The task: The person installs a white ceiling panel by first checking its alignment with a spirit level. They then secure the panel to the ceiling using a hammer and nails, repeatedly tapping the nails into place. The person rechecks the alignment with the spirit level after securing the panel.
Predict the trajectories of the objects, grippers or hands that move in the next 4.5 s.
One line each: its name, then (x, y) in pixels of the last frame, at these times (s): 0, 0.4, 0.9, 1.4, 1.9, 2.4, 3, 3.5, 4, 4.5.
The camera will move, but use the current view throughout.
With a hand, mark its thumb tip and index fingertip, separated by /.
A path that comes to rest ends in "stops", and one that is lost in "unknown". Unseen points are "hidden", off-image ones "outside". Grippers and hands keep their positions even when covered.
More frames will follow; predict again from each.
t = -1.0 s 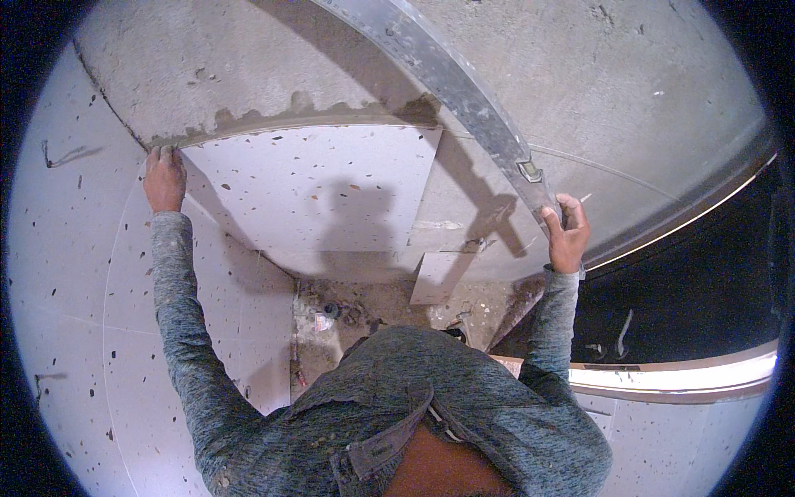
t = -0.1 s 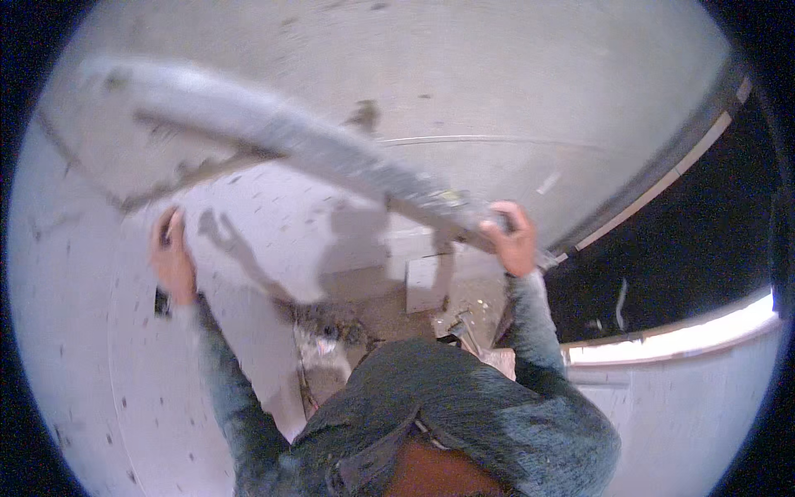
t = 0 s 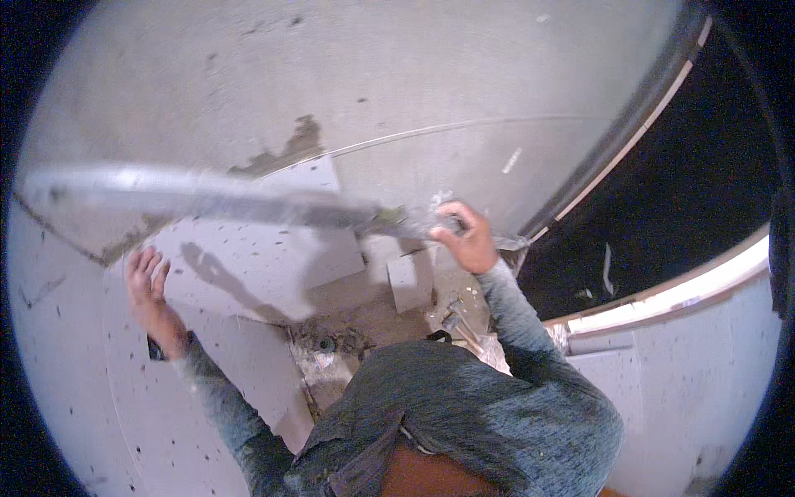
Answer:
long aluminium spirit level: (255, 205) (278, 284) (285, 336) (259, 338) (256, 329) (261, 328) (288, 322) stops
black door with metal handle: (652, 205) (652, 205) (652, 205) (652, 205) (652, 205) (657, 223) (672, 249) (684, 245) (682, 246) (695, 220)
left hand: (135, 269)/(138, 248) (118, 304)/(119, 286) (229, 324)/(210, 342) (265, 336)/(243, 337) (253, 316)/(231, 323) (248, 310)/(229, 319) (392, 358)/(375, 353) (426, 356)/(416, 355) (536, 225)/(524, 221) (640, 130)/(635, 127)
right hand: (435, 233)/(440, 216) (388, 296)/(390, 277) (390, 303)/(387, 288) (408, 300)/(410, 290) (498, 282)/(503, 276) (593, 284)/(611, 278) (610, 297)/(617, 293) (639, 309)/(641, 307) (655, 306)/(656, 307) (631, 152)/(626, 148)

